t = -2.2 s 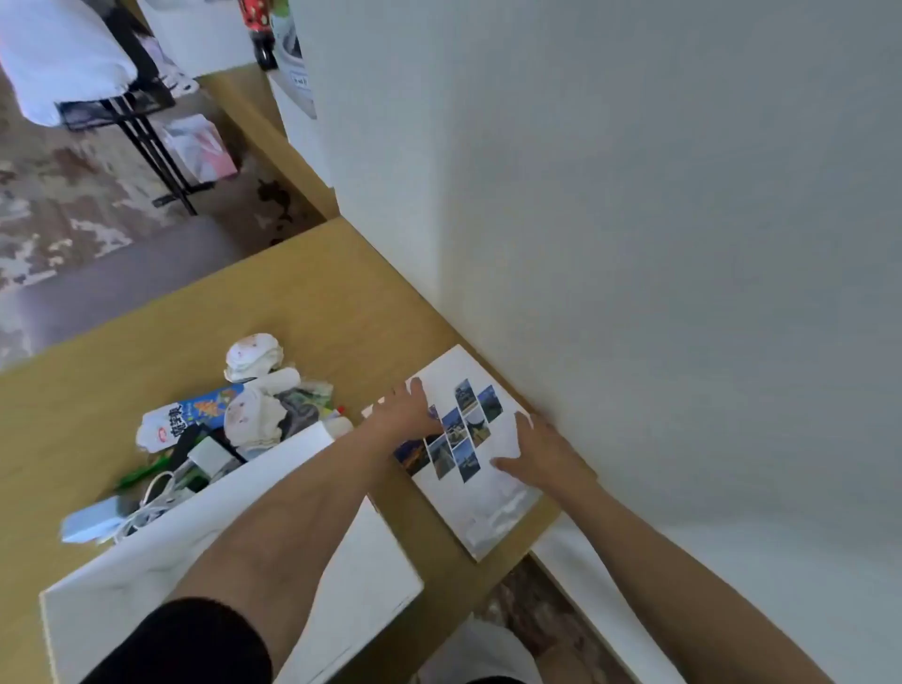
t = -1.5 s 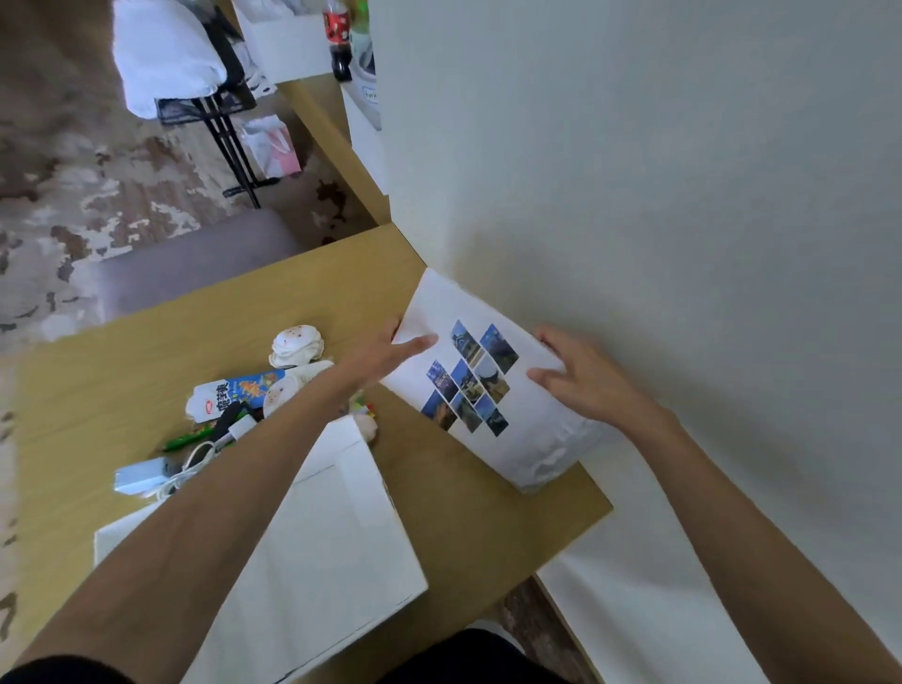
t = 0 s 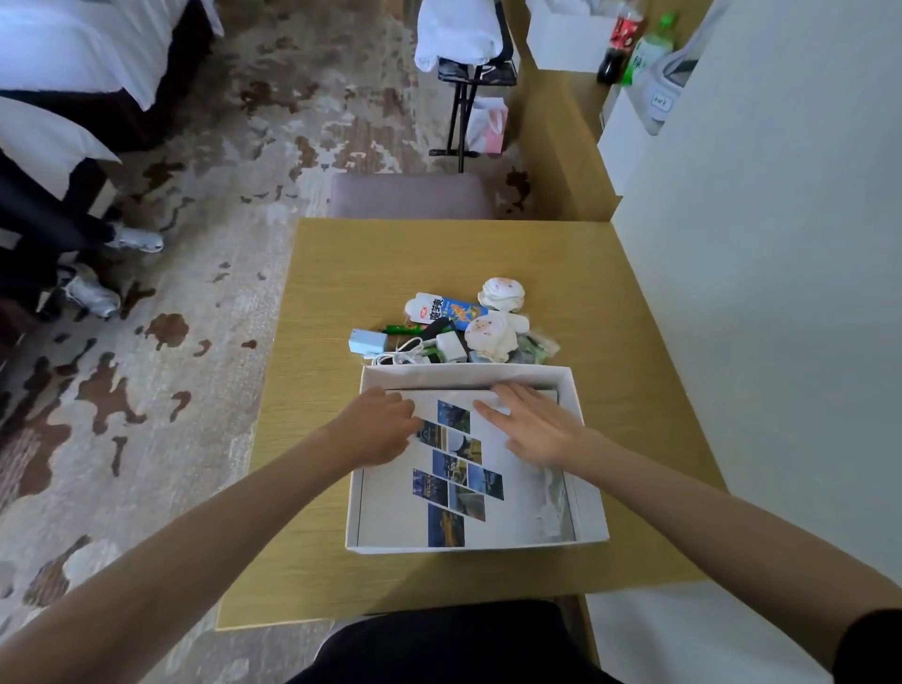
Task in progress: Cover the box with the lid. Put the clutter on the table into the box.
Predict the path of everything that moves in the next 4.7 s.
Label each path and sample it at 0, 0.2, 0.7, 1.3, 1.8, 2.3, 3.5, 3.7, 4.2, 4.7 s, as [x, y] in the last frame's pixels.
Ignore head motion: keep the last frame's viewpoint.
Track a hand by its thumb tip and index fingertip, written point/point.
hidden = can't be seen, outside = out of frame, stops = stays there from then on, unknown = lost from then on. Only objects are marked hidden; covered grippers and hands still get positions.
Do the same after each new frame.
white bear-print face mask: [492, 334] [492, 334] [488, 333] [538, 311] [578, 315] [544, 361] [519, 421] stops
white bear-print face mask: [502, 293] [502, 293] [502, 293] [503, 291] [496, 281] [487, 355] hidden hidden hidden hidden
light blue charger: [368, 343] [368, 343] [368, 343] [368, 343] [368, 343] [368, 343] [368, 343] [372, 344] [378, 349] [372, 319]
left hand: [409, 435]/[417, 419] [426, 408]/[439, 406] [429, 339]/[438, 334] [491, 286]/[489, 276] [505, 278]/[489, 268] [498, 353]/[497, 329] [408, 339]/[421, 341] [359, 342]/[371, 332] [370, 345]/[377, 324] [372, 323]/[363, 304]
right hand: [509, 433]/[479, 394] [515, 428]/[498, 413] [493, 325]/[503, 317] [555, 297]/[551, 305] [600, 306]/[591, 308] [565, 335]/[559, 341] [489, 345]/[482, 343] [454, 337]/[461, 340] [441, 347]/[452, 332] [455, 338]/[455, 301]

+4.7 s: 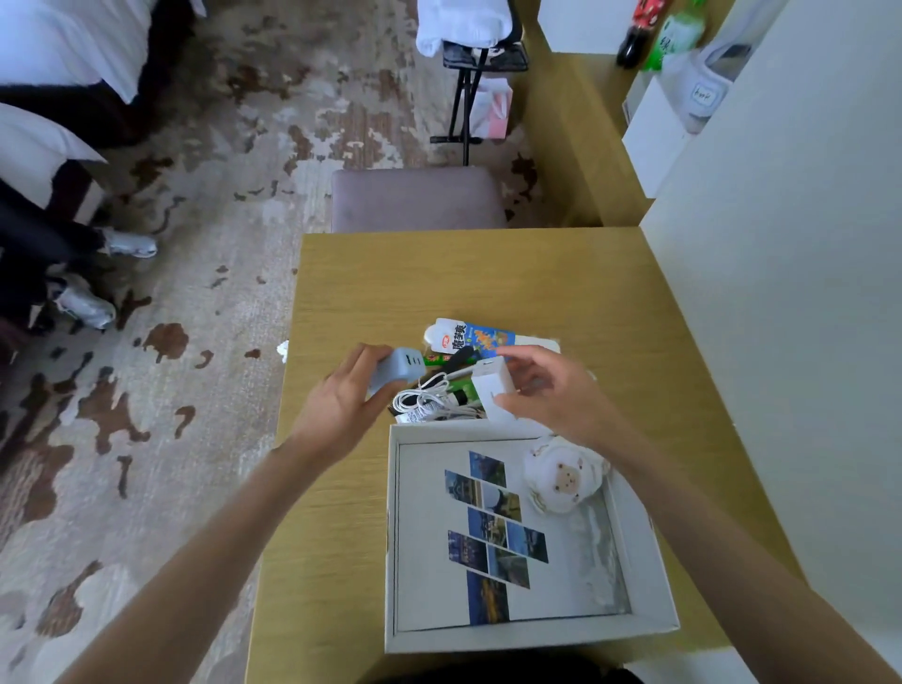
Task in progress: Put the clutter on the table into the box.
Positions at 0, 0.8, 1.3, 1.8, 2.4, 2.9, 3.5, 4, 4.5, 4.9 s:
light blue charger: [397, 368] [439, 593] [429, 614] stops
white charger: [493, 386] [492, 577] [483, 598] [483, 610] stops
light blue charger: [514, 397] [514, 397] [514, 397] [514, 397] [503, 391] [538, 372] [535, 438] [540, 504] [530, 548] [530, 602]
bundled white cable: hidden hidden hidden hidden [442, 403] [455, 412] [475, 383] [480, 458] [467, 465] [468, 460]
left hand: [402, 382]/[389, 357] [445, 595]/[437, 550] [432, 581]/[447, 570] [444, 385]/[457, 382] [442, 406]/[442, 384] [446, 407]/[445, 404] [480, 410]/[460, 403] [483, 465]/[475, 467] [437, 489]/[466, 461] [441, 491]/[456, 469]
right hand: [498, 400]/[495, 354] [501, 613]/[483, 569] [483, 607]/[468, 582] [537, 387]/[527, 387] [507, 398]/[515, 388] [538, 367]/[535, 352] [538, 437]/[523, 410] [539, 503]/[518, 482] [540, 562]/[515, 539] [531, 611]/[520, 590]

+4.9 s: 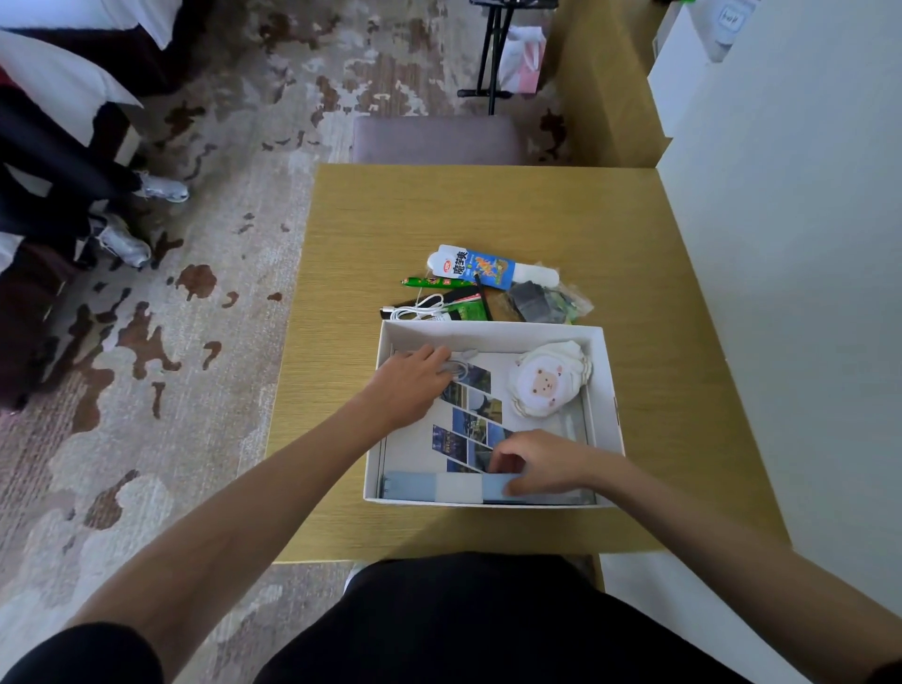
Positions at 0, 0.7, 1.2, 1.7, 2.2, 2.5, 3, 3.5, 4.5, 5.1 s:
bundled white cable: [457, 365] [433, 364] stops
white tube with black cap: hidden hidden [427, 320] [447, 324] [441, 242] [474, 344] [488, 414] [480, 414] stops
black pen: [485, 303] [485, 303] [485, 303] [481, 300] [518, 256] [545, 327] [523, 417] [504, 441] stops
black adapter in clear bag: [537, 302] [537, 302] [537, 302] [537, 302] [537, 302] [537, 302] [537, 302] [537, 302] [528, 289] [574, 271]
left hand: [428, 387]/[444, 370] [431, 345]/[443, 339] [428, 306]/[434, 299] [440, 327]/[435, 312] [446, 241]/[441, 229] [477, 353]/[479, 334] [480, 415]/[482, 401] [464, 363]/[474, 367] [453, 317]/[479, 293] [475, 286]/[484, 285]
right hand: [500, 490]/[493, 475] [518, 305]/[508, 301] [512, 305]/[505, 304] [489, 312]/[491, 310] [515, 263]/[506, 258] [538, 334]/[534, 329] [555, 432]/[542, 429] [511, 389]/[510, 394] [514, 308]/[541, 286] [559, 304]/[574, 254]

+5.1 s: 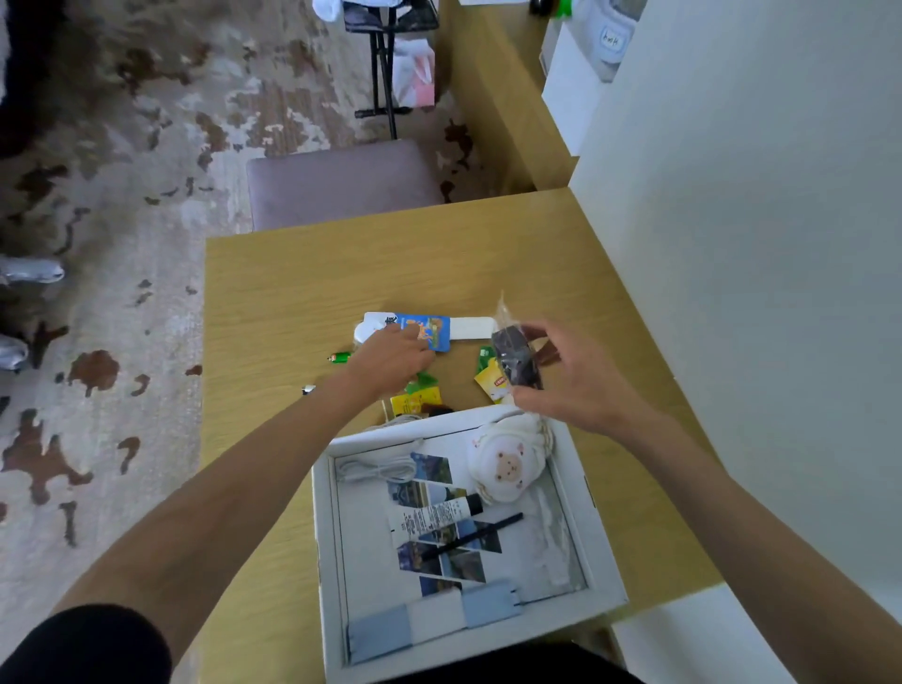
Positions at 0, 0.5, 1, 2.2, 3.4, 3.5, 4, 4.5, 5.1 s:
black adapter in clear bag: [516, 355] [429, 547] [392, 589] [399, 579] [394, 563] stops
green tea sachet: [419, 381] [391, 412] [378, 493] [545, 572] [532, 572] stops
yellow Lipton tea sachet: [416, 402] [416, 402] [416, 402] [416, 402] [433, 394] [433, 393] [427, 376] [473, 401] hidden
yellow Lipton tea sachet: [493, 381] [493, 381] [493, 381] [493, 381] [493, 379] [492, 380] [484, 336] [496, 390] [544, 542]
left hand: [411, 364]/[421, 358] [368, 413]/[374, 384] [365, 490]/[360, 478] [446, 526]/[459, 519] [432, 408]/[434, 379] [432, 408]/[430, 381] [423, 356]/[418, 354] [464, 361]/[470, 363] [520, 520]/[513, 517]
right hand: [508, 396]/[512, 330] [440, 581]/[405, 511] [390, 565]/[389, 515] [532, 555]/[530, 549] [492, 389]/[504, 359] [491, 391]/[500, 354] [501, 326]/[507, 327] [509, 374]/[508, 350] [546, 526]/[537, 510]

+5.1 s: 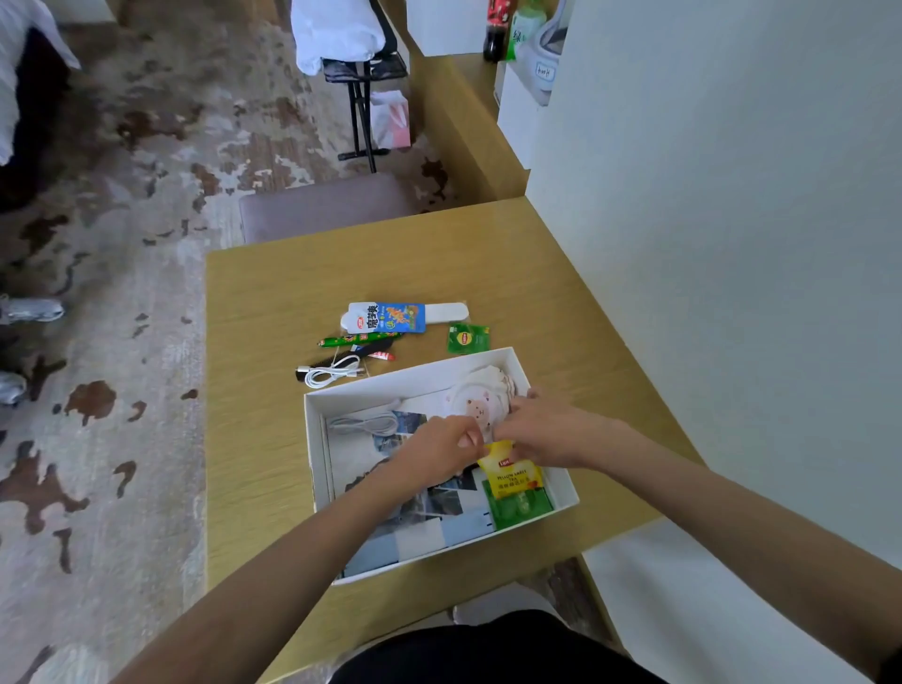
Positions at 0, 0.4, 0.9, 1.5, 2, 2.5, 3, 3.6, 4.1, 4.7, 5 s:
yellow Lipton tea sachet: [510, 470] [521, 492] stops
mini red toothpaste tube: [379, 355] [379, 355] hidden hidden [395, 317] [428, 398] [438, 464] [452, 474] stops
mini red toothpaste tube: [480, 356] [480, 356] [480, 356] [472, 362] [476, 366] [473, 320] [454, 448] [461, 454] stops
white earbud case: [484, 353] [484, 353] [484, 353] [484, 353] hidden hidden hidden hidden [507, 364] [538, 319] [538, 316]
left hand: [486, 446]/[481, 447] [483, 451]/[480, 454] [426, 326]/[431, 327] [384, 352]/[387, 351] [402, 324]/[402, 320] [423, 398]/[414, 395] [438, 467]/[436, 454] [396, 339]/[410, 341] [456, 342]/[460, 329] [463, 345]/[461, 330] [454, 318]/[454, 326]
right hand: [509, 452]/[502, 443] [505, 451]/[512, 435] [502, 321]/[493, 326] [482, 356]/[483, 359] [478, 367]/[479, 368] [467, 318]/[470, 319] [458, 446]/[455, 445] [486, 321]/[476, 323] [505, 385]/[501, 367] [521, 333]/[530, 330] [523, 336]/[526, 318]

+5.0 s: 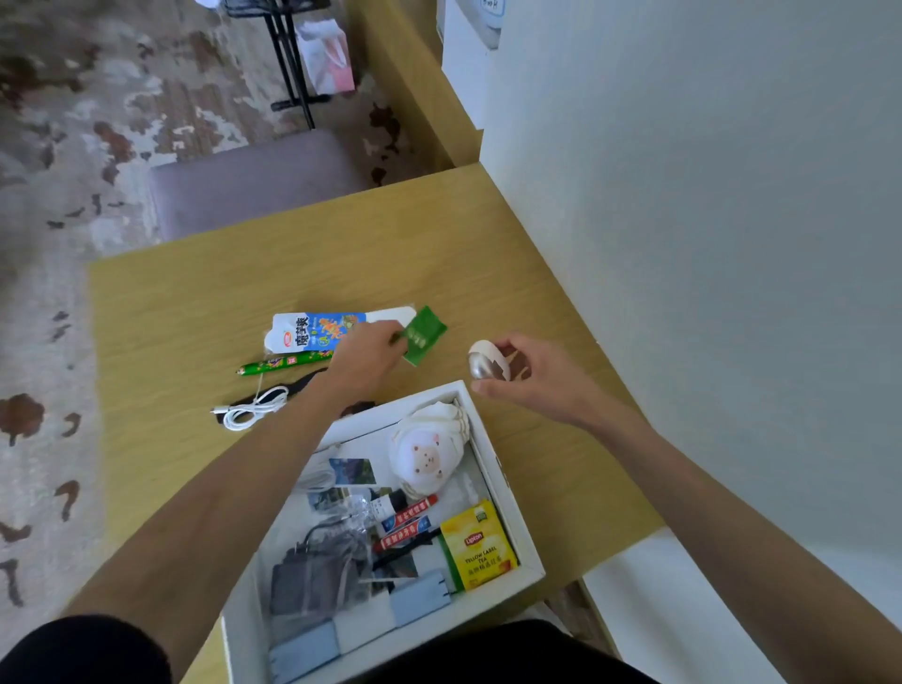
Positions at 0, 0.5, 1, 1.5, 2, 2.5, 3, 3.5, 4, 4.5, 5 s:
green tea sachet: [421, 334] [342, 458] [412, 491] [472, 555] [483, 546] stops
white earbud case: [488, 362] [390, 530] [391, 560] [409, 542] [415, 542] [400, 540] [385, 538] stops
blue and white snack packet: [317, 331] [317, 331] [317, 331] [317, 331] [317, 331] [317, 331] [317, 331] [320, 332] [323, 336] [329, 317] [408, 394]
green sausage stick: [285, 362] [285, 362] [285, 362] [285, 362] [285, 362] [285, 362] [285, 362] [285, 362] [294, 359] [289, 355] [338, 468]
left hand: [397, 338]/[398, 346] [308, 492]/[315, 489] [383, 523]/[386, 517] [415, 554]/[425, 510] [433, 560]/[421, 517] [418, 545]/[413, 518] [387, 493]/[386, 489] [275, 386]/[283, 381] [257, 370]/[265, 352] [253, 371]/[255, 357] [307, 502]/[307, 473]
right hand: [471, 383]/[477, 351] [403, 547]/[391, 504] [401, 481]/[384, 441] [455, 544]/[445, 535] [491, 511]/[461, 502] [479, 512]/[459, 500] [433, 464]/[423, 454] [353, 339]/[350, 330] [325, 345]/[322, 307] [315, 314]/[318, 313] [384, 404]/[380, 396]

